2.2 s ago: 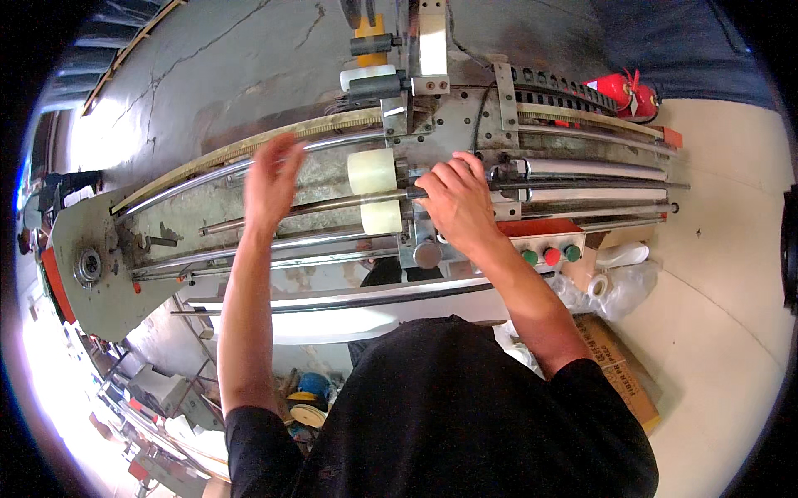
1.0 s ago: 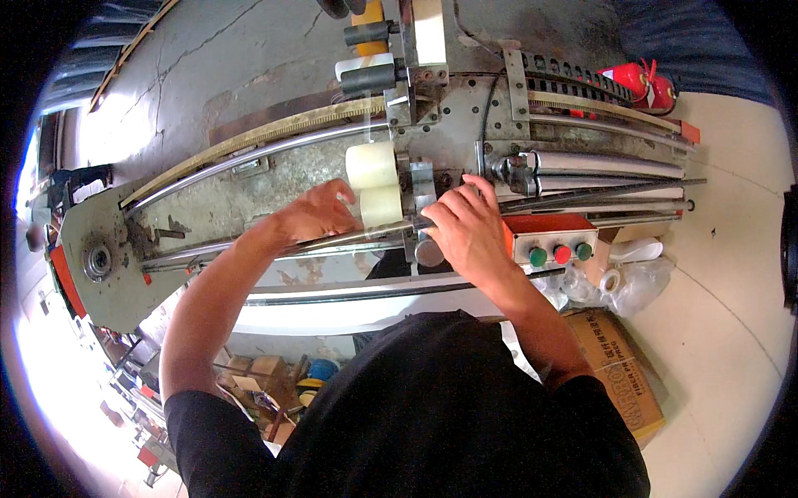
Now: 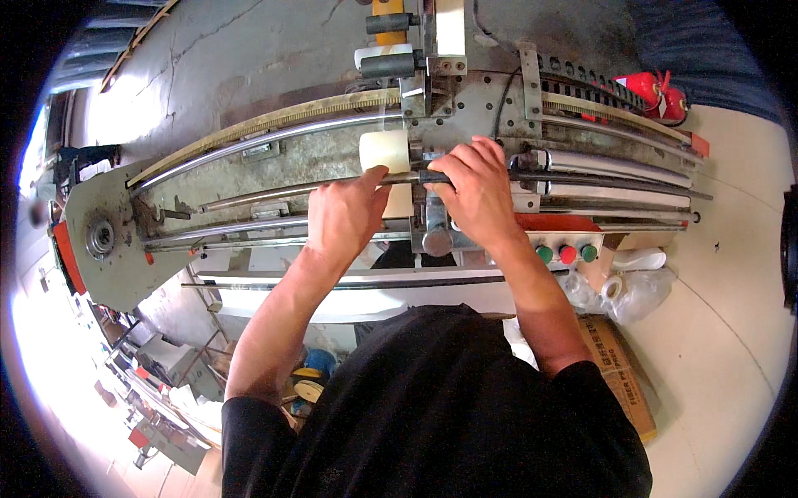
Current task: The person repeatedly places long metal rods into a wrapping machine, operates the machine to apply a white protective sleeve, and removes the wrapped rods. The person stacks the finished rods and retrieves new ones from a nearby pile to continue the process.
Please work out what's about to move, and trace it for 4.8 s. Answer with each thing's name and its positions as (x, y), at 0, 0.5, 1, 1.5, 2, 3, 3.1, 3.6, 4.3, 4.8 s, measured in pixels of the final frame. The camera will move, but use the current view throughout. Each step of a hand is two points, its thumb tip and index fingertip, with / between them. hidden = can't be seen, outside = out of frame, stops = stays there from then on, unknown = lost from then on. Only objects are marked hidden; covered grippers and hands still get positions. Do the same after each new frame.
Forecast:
long black-coated metal rod: (474, 176) (476, 180) (483, 186) (486, 173) (513, 168) (514, 181) (500, 183) (481, 185) (500, 174) (482, 160)
left hand: (385, 191)/(381, 175) (386, 188)/(379, 149) (381, 196)/(370, 154) (342, 186)/(338, 175) (397, 219)/(390, 158) (383, 217)/(372, 167) (388, 214)/(373, 166) (388, 217)/(370, 173) (390, 210)/(381, 161) (402, 205)/(394, 150)
right hand: (435, 184)/(438, 168) (435, 188)/(438, 172) (437, 196)/(445, 178) (436, 180)/(445, 161) (451, 173)/(444, 147) (658, 190)/(660, 192) (658, 186)/(659, 186) (662, 209)/(663, 206) (646, 225)/(657, 226) (573, 269)/(583, 248)

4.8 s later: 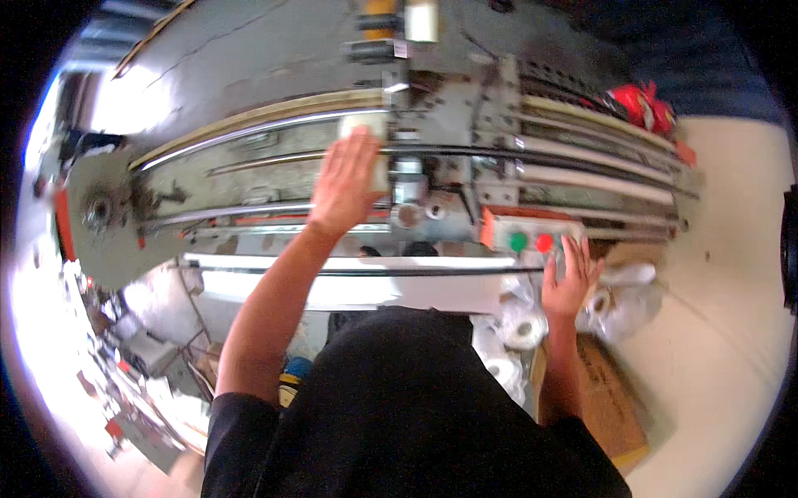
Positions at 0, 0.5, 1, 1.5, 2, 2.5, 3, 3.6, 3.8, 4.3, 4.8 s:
long black-coated metal rod: (455, 149) (427, 147) (359, 148) (269, 161) (199, 175) (205, 174) (199, 179) (203, 176) (200, 176) (189, 178) (181, 180)
left hand: (379, 192)/(373, 138) (386, 189)/(379, 137) (337, 189)/(329, 141) (258, 186)/(253, 153) (176, 207)/(162, 178) (157, 212)/(143, 187) (152, 213)/(138, 192) (145, 205)/(139, 193) stops
right hand: (550, 260)/(560, 238) (437, 294)/(431, 280) (367, 270)/(361, 257) (258, 278)/(260, 260) (189, 281)/(180, 264) (261, 182)/(287, 154) (441, 133)/(479, 125) (435, 134)/(473, 122) (421, 136)/(460, 118) (366, 144)/(405, 118) (319, 155)/(344, 126)

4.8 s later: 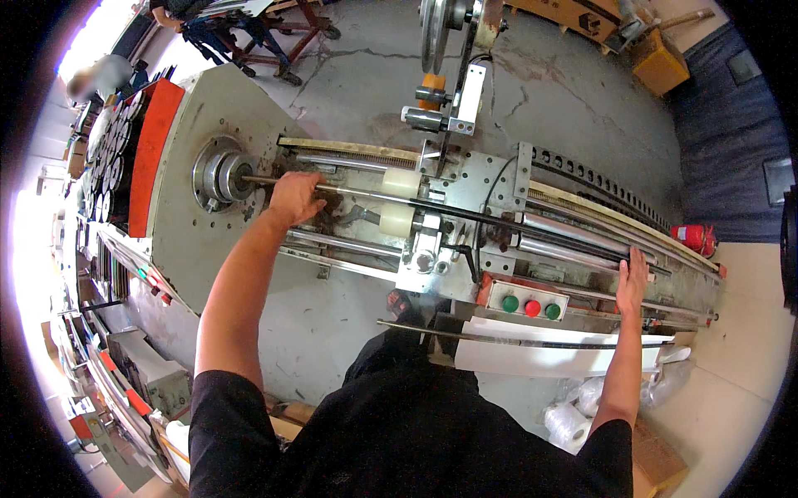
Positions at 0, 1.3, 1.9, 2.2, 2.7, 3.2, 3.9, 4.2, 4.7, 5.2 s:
long black-coated metal rod: (464, 214) (445, 208) (436, 205) (442, 204) (441, 204) (442, 203) (424, 200) (423, 198) (414, 197) (396, 196)
left hand: (320, 204)/(319, 183) (299, 193)/(294, 183) (370, 209)/(365, 193) (361, 207)/(357, 191) (282, 193)/(276, 182) (343, 207)/(340, 187) (312, 194)/(304, 185) (264, 191)/(260, 176) (357, 209)/(355, 188) (342, 200)/(335, 187)
right hand: (624, 262)/(633, 248) (572, 251)/(585, 233) (538, 242)/(554, 223) (503, 235)/(519, 213) (501, 232)/(520, 211) (464, 225)/(486, 206) (432, 217)/(452, 200) (434, 218)/(453, 201) (433, 217)/(452, 199) (442, 220)/(457, 201)

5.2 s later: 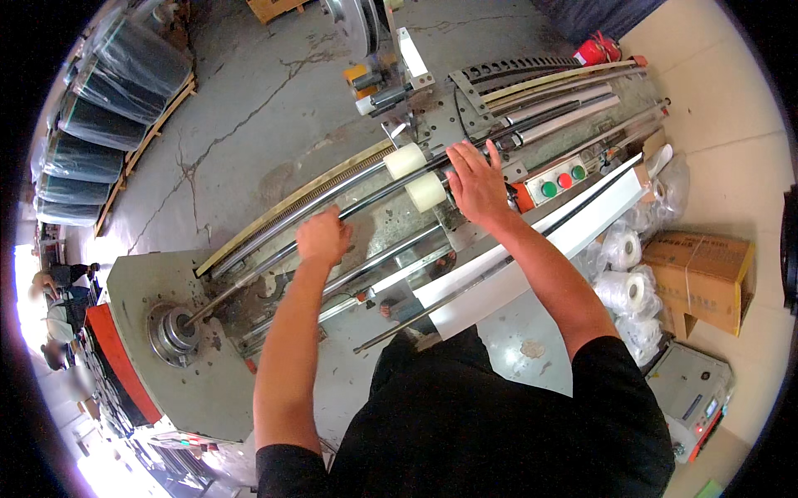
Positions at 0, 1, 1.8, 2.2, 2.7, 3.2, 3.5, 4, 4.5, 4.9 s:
long black-coated metal rod: (397, 186) (397, 184) (409, 182) (398, 187) (398, 184) (392, 187) (384, 192) (388, 187) (352, 210) (342, 214)
left hand: (349, 228)/(334, 224) (299, 256)/(287, 260) (333, 240)/(319, 237) (244, 295)/(232, 296) (334, 242)/(317, 238) (375, 216)/(362, 205) (282, 266)/(273, 261) (308, 258)/(292, 254) (403, 200)/(386, 187) (302, 251)/(290, 247)
right hand: (451, 173)/(451, 150) (446, 181)/(443, 155) (451, 179)/(447, 154) (451, 178)/(449, 153) (451, 176)/(448, 152) (455, 176)/(451, 151) (455, 175)/(453, 151) (456, 175)/(454, 150) (461, 173)/(455, 149) (468, 169)/(461, 146)

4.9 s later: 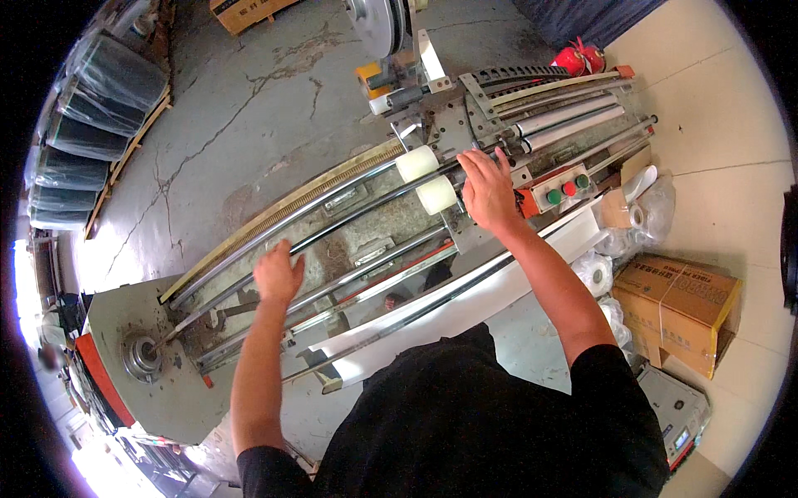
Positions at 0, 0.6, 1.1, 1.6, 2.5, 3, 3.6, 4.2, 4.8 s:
long black-coated metal rod: (343, 220) (358, 209) (353, 215) (334, 232) (332, 231) (323, 236) (326, 230) stops
clear wrapping film strip: hidden hidden hidden hidden (408, 132) (417, 131) (454, 211) (409, 132) (409, 132)
left hand: (299, 258)/(287, 254) (277, 273)/(261, 272) (399, 212)/(383, 198) (284, 268)/(274, 263) (388, 223)/(372, 204) (412, 212)/(402, 195) (412, 207)/(400, 187) (410, 208)/(394, 176) (417, 183)/(397, 154)
right hand: (470, 179)/(464, 157) (460, 183)/(460, 156) (462, 186)/(459, 156) (438, 148)/(440, 136) (399, 148)/(407, 146) (428, 141)/(426, 151) (474, 246)/(470, 257) (501, 217)/(475, 202) (495, 220)/(497, 206)

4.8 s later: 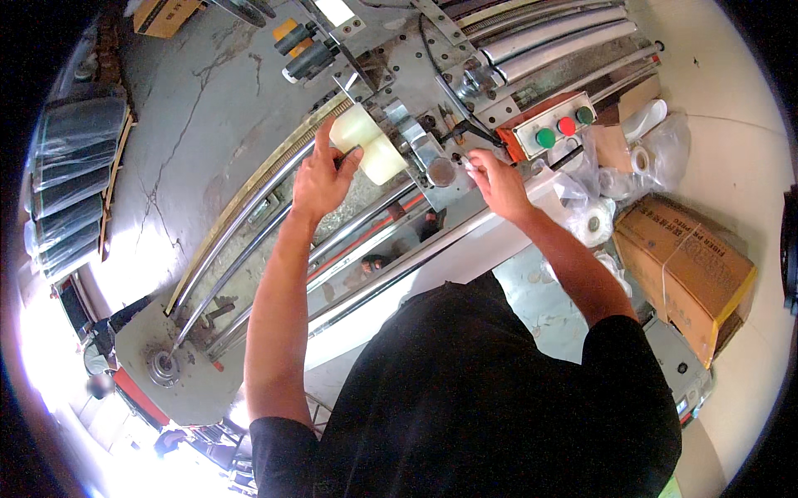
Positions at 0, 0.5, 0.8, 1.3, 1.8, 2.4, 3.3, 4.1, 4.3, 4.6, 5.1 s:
long black-coated metal rod: (264, 233) (252, 241) (250, 246) (249, 253) (251, 260) (260, 251) (260, 242) (259, 249) (261, 251) (259, 251) (267, 241)
small white tape piece: (469, 164) (380, 171) (365, 168) (364, 166) (376, 173) (388, 190) hidden hidden hidden hidden hidden
left hand: (358, 154)/(332, 122) (349, 155)/(339, 156) (356, 163)/(353, 157) (355, 166)/(363, 167) (357, 166)/(337, 164) (365, 164)/(367, 171) (351, 167)/(342, 159) (348, 177)/(342, 165) (358, 187)/(352, 171) (199, 250)/(169, 254) (184, 313)/(189, 312)
right hand: (474, 173)/(474, 156) (380, 181)/(398, 165) (370, 173)/(387, 158) (365, 161)/(376, 156) (389, 149)/(384, 162) (377, 175)/(380, 181) (461, 162)/(459, 150) (375, 257)/(362, 240) (294, 244)/(287, 219) (283, 233)/(283, 231) (332, 175)/(339, 188)

